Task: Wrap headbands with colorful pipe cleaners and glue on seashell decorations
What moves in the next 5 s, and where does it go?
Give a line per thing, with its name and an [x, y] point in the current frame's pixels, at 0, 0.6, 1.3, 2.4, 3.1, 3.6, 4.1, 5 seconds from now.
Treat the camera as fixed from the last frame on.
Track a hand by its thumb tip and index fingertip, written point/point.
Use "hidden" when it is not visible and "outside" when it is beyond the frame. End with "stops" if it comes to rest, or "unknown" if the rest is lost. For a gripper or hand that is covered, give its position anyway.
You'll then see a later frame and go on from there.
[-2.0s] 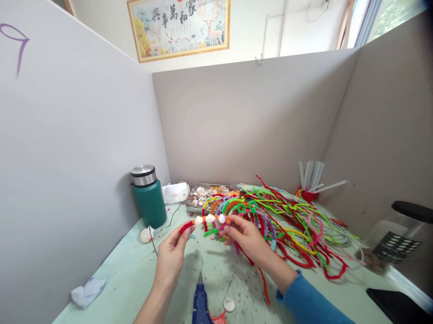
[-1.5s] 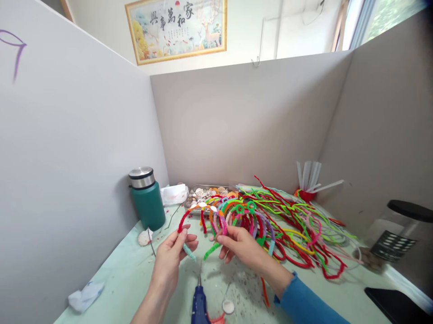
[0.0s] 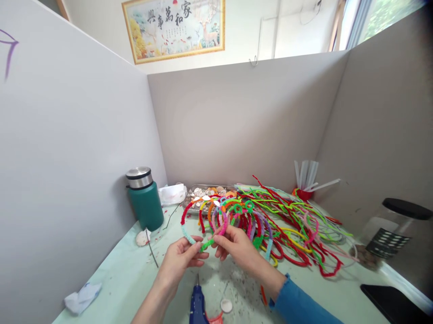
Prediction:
multicolored headband with white shells: [204, 199] [194, 213] [169, 200] [196, 224] [211, 198] [245, 212] [245, 212] [252, 213]
left hand: [204, 241]/[202, 240] [187, 230]/[189, 234] [170, 225]/[173, 227] [180, 232]/[182, 226] [193, 235]/[195, 229] [200, 239]/[202, 237] [204, 213]/[197, 210] [217, 211]/[215, 209]
right hand: [214, 235]/[215, 238] [222, 249]/[221, 251] [224, 249]/[221, 254] [219, 219]/[213, 224] [232, 212]/[235, 224] [262, 225]/[265, 229] [256, 224]/[259, 215] [261, 217]/[257, 214]

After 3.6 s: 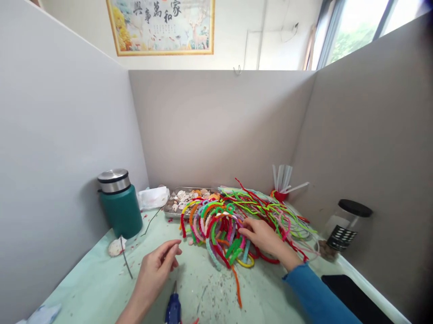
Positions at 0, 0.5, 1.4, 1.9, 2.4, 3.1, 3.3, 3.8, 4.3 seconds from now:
multicolored headband with white shells: [225, 215] [226, 214] [232, 215] [232, 215] [233, 215] [237, 213] stops
bunch of pipe-cleaner-wrapped headbands: [211, 223] [211, 223] [213, 222] [212, 223] [214, 223] [220, 223] [222, 223] stops
left hand: [178, 245]/[181, 243] [185, 218]/[178, 214] [197, 215]/[196, 213] [201, 220]/[199, 216] [208, 224]/[208, 214] [220, 222]/[221, 215] [223, 222]/[221, 217] [223, 220]/[222, 214] [229, 221]/[226, 216]
right hand: [240, 227]/[243, 231] [235, 227]/[239, 217] [240, 219]/[237, 217] [240, 219]/[238, 217] [239, 219]/[238, 218] [241, 218]/[239, 217] [241, 218]/[239, 216] [244, 215]/[242, 216] [244, 215]/[242, 215]

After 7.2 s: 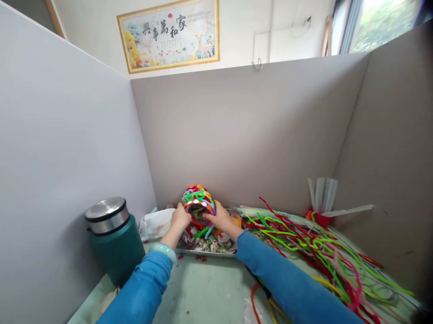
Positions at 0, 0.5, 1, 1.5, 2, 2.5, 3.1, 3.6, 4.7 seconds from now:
large seashell with dark stick: [110, 299] [110, 299] [110, 299] [110, 299] [110, 299] [117, 297] [145, 308] outside [151, 300]
left hand: [191, 211]/[186, 207] [185, 231]/[182, 216] outside/[167, 321] outside outside [119, 322]/outside outside outside unknown

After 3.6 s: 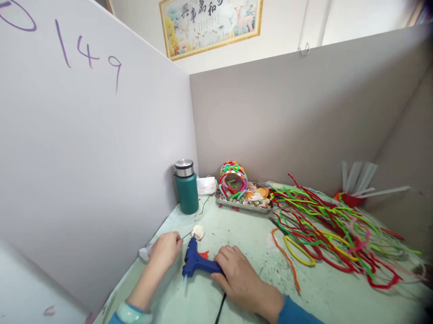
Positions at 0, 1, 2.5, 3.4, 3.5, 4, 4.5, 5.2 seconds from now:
blue glue gun: [196, 260] [199, 254] [203, 231] stops
large seashell with dark stick: [198, 232] [205, 224] stops
bent orange pipe cleaner: [287, 257] [287, 257] [287, 257] [275, 253] [273, 247] [257, 232] [259, 229] [280, 237]
right hand: [215, 274]/[216, 268] [226, 277]/[220, 278] [258, 296]/[260, 300] [287, 257]/[286, 260] [280, 259]/[278, 262] [280, 256]/[279, 264] [280, 234]/[279, 228] [278, 234]/[272, 238]

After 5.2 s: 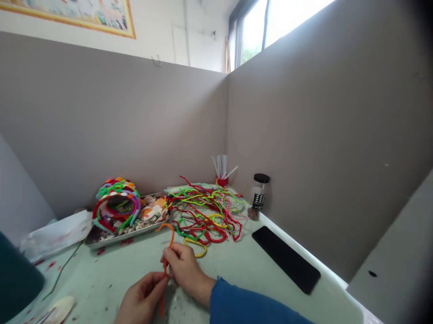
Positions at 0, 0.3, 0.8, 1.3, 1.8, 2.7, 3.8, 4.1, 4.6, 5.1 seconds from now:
plain white headband: hidden hidden [231, 213] [223, 193] [169, 227] [127, 221] [137, 221] [144, 217] [157, 234] [142, 255]
red pipe cleaner: hidden hidden hidden hidden [183, 274] [157, 286] hidden hidden hidden hidden
left hand: [173, 277]/[171, 283] [176, 278]/[174, 285] [169, 277]/[168, 268] [165, 282]/[168, 271] [162, 275]/[161, 253] [111, 269]/[119, 263] [120, 266]/[129, 260] [135, 263]/[138, 257] [141, 264]/[136, 258] [137, 268]/[134, 252]
right hand: [167, 253]/[162, 262] [175, 243]/[175, 252] [243, 210]/[241, 213] [235, 189]/[232, 191] [188, 213]/[189, 219] [175, 294]/[180, 291] [167, 253]/[169, 259] [166, 243]/[165, 255] [177, 236]/[170, 249] [161, 261]/[155, 266]

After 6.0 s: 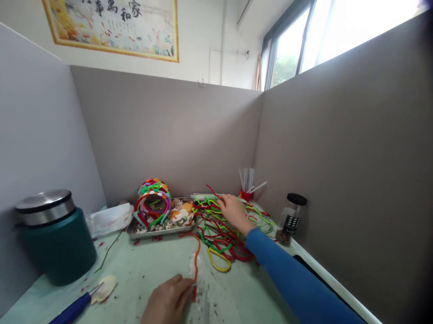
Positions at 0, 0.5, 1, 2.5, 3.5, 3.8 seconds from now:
straight orange pipe cleaner: hidden hidden hidden [196, 227] [190, 222] [186, 236]
right hand: [217, 204]/[217, 205] [213, 219]/[211, 215] [216, 196]/[217, 195] [190, 266]/[194, 270] [207, 247]/[202, 257] [194, 267]/[193, 274]

